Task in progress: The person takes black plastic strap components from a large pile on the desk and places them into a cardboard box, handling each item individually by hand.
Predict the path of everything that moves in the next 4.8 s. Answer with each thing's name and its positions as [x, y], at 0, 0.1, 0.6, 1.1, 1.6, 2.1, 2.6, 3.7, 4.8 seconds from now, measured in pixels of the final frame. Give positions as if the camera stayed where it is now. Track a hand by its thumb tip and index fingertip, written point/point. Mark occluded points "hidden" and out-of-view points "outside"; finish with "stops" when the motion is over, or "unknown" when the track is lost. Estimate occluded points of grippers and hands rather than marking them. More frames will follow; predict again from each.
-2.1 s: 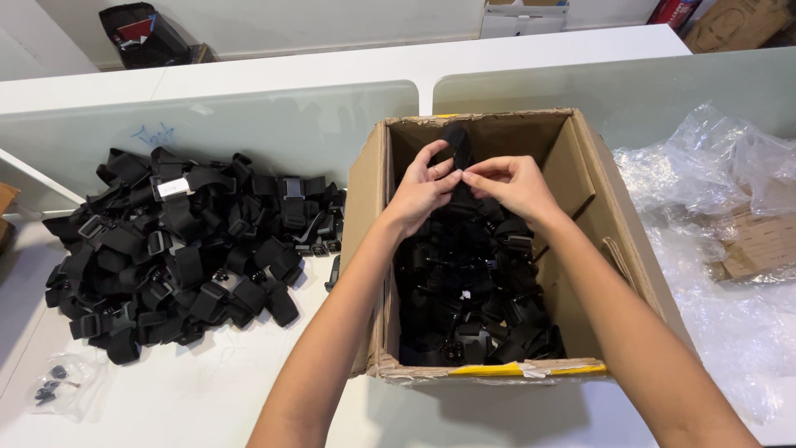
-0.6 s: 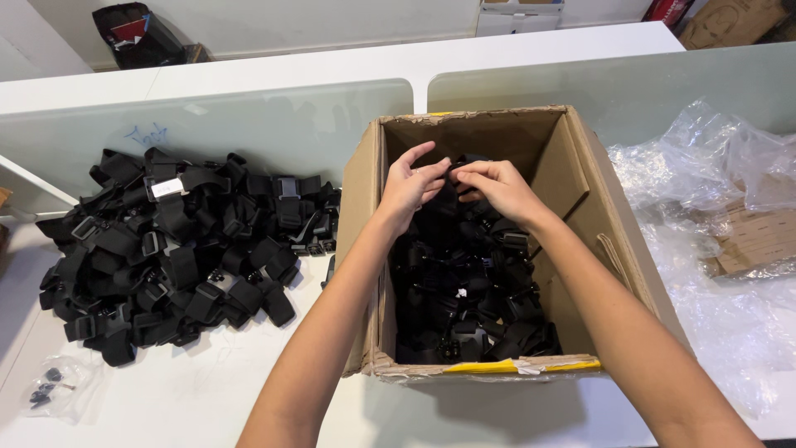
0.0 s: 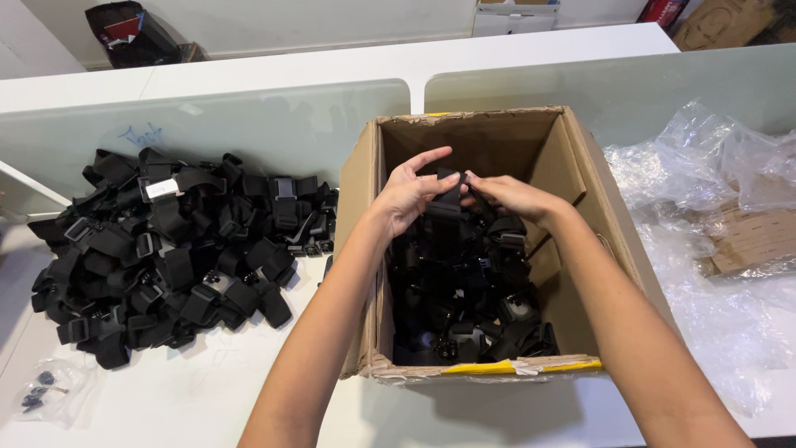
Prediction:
black elastic head strap with mount: [448, 205] [449, 203] [477, 180] [481, 190] [483, 188] [476, 173] [458, 187] stops
left hand: [454, 177]/[450, 149] [451, 167]/[448, 146] [453, 165]/[455, 173] [463, 174]/[467, 181] [454, 168]/[465, 178] [442, 162]/[441, 163] [448, 158]/[454, 168] [444, 158]/[459, 174] [456, 182]/[448, 180]
right hand: [469, 175]/[460, 195] [471, 169]/[456, 201] [499, 137]/[499, 155] [501, 131]/[501, 148] [502, 132]/[499, 150] [501, 138]/[478, 146] [474, 170]/[455, 165] [461, 184]/[453, 157] [459, 187]/[466, 161]

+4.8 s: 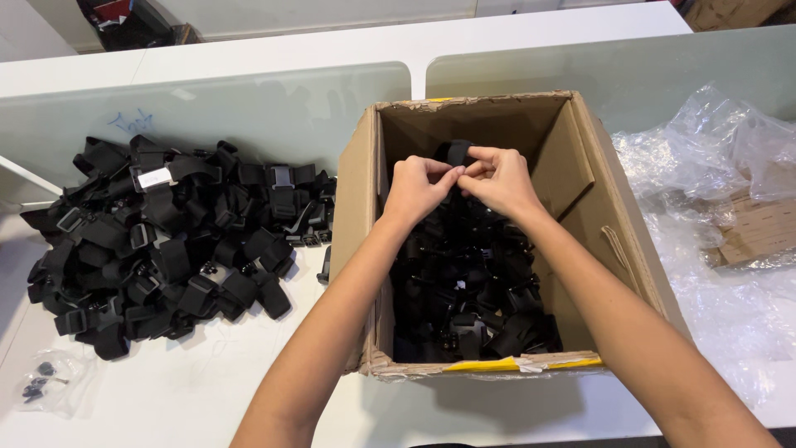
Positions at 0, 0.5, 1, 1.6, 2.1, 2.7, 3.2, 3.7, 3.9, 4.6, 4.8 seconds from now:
black elastic head strap with mount: [456, 174] [456, 176] [455, 173] [456, 176] [456, 172] [458, 165] [446, 174] [440, 161] [443, 161] [438, 167] [445, 172]
left hand: [459, 170]/[451, 168] [453, 175]/[453, 175] [447, 171]/[440, 179] [448, 171]/[442, 170] [445, 174]/[442, 174] [432, 168]/[428, 168] [432, 156]/[414, 171] [431, 143]/[413, 155] [427, 146]/[414, 155] [427, 152]/[415, 152] [424, 147]/[412, 146]
right hand: [462, 175]/[470, 148] [463, 178]/[463, 156] [465, 170]/[485, 170] [458, 171]/[478, 160] [468, 167]/[494, 159] [488, 151]/[501, 153] [466, 168]/[451, 161] [448, 169]/[452, 147] [457, 171]/[450, 154] [450, 179]/[445, 157] [470, 176]/[479, 168]

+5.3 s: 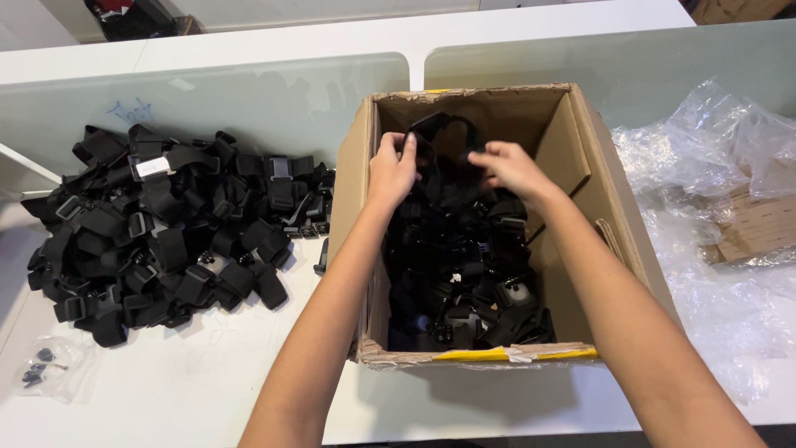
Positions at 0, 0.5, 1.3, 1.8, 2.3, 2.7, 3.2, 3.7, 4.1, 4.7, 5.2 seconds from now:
black elastic head strap with mount: [445, 159] [452, 147] [463, 152] [472, 162] [450, 177] [437, 180] [439, 188] [447, 184] [438, 182] [451, 181] [427, 186]
left hand: [413, 137]/[406, 142] [402, 126]/[416, 140] [433, 130]/[437, 151] [460, 174]/[447, 155] [434, 137]/[445, 134] [434, 142]/[432, 139] [442, 151]/[437, 149] [434, 136]/[444, 135] [447, 151]/[446, 148] [435, 127]/[451, 180] [391, 136]/[412, 128]
right hand: [474, 156]/[470, 160] [498, 114]/[499, 128] [488, 108]/[471, 132] [474, 141]/[471, 132] [460, 153]/[455, 157] [461, 149]/[453, 154] [460, 156]/[458, 151] [466, 140]/[461, 135] [462, 149]/[458, 142] [472, 134]/[464, 114] [444, 176]/[441, 117]

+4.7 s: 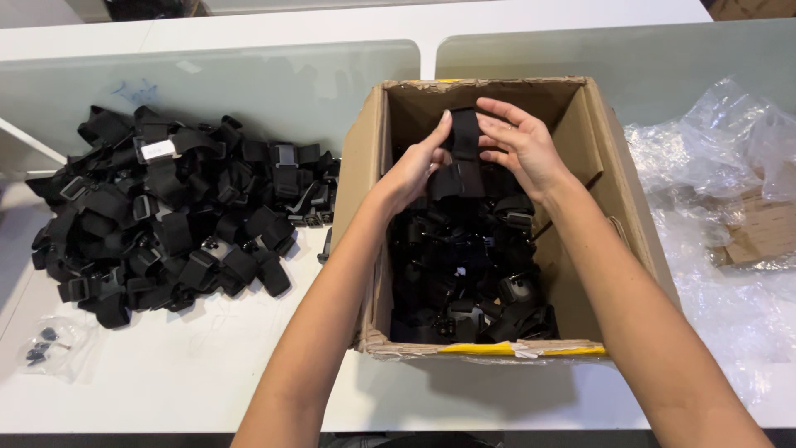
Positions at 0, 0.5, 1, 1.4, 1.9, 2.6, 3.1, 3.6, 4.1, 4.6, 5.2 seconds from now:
black elastic head strap with mount: [460, 172] [439, 175] [392, 164] [273, 153] [223, 215] [177, 225] [116, 164] [112, 171] [127, 176] [119, 170] [107, 174]
left hand: [445, 116]/[459, 171] [402, 123]/[423, 115] [342, 146]/[368, 137] [215, 168]/[190, 137] [163, 239]/[192, 216] [98, 213]/[153, 211] [58, 165]/[44, 157] [76, 162]/[77, 154] [94, 155]/[94, 146] [89, 156]/[82, 140] [112, 154]/[114, 127]
right hand: [484, 123]/[476, 102] [455, 165]/[453, 105] [381, 116]/[368, 32] [307, 163]/[302, 153] [244, 157]/[231, 168] [165, 201]/[176, 182] [111, 159]/[115, 146] [96, 168]/[107, 137] [106, 190]/[112, 173] [108, 178]/[105, 170] [154, 175]/[149, 168]

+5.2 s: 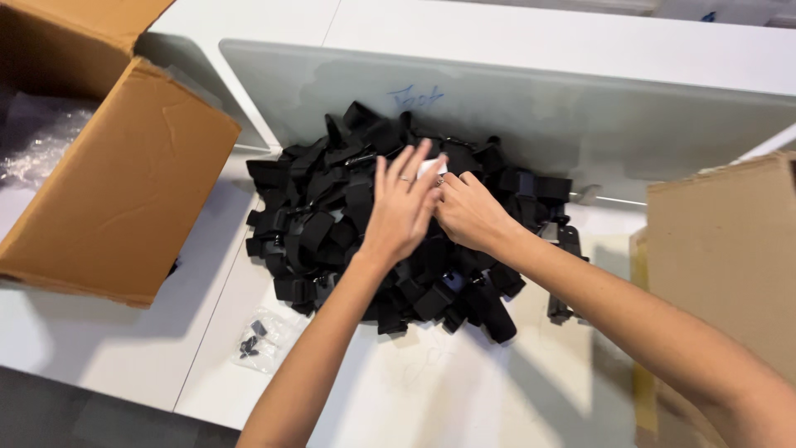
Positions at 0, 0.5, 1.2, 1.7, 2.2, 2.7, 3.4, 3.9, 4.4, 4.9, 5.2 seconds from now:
left hand: [436, 193]/[440, 160] [713, 237]/[725, 200] outside outside outside outside outside outside outside outside outside
right hand: [441, 211]/[438, 202] [628, 229]/[627, 215] outside outside outside/[786, 314] outside/[777, 317] outside outside/[766, 310] outside outside outside

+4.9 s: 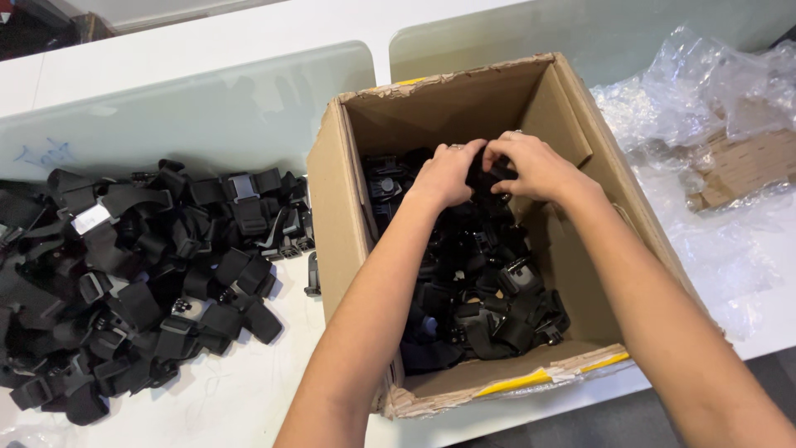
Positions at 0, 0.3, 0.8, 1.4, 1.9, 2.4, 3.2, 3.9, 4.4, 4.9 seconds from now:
black elastic head strap with mount: [486, 178] [488, 170] [493, 157] [496, 145] [482, 137] [487, 135] [489, 146] [522, 139] [516, 135] [504, 136]
left hand: [467, 192]/[481, 141] [476, 191]/[474, 156] [483, 189]/[455, 178] [462, 171]/[469, 160] [438, 133]/[434, 97] [460, 125]/[471, 103] [487, 143]/[480, 121] [490, 188]/[499, 153] [507, 166]/[461, 126] [467, 125]/[453, 139]
right hand: [496, 192]/[496, 167] [490, 178]/[509, 143] [522, 158]/[527, 126] [519, 149]/[527, 114] [509, 164]/[508, 124] [483, 156]/[511, 113] [498, 155]/[500, 117] [542, 102]/[549, 79] [558, 118]/[541, 84] [547, 111]/[539, 80]

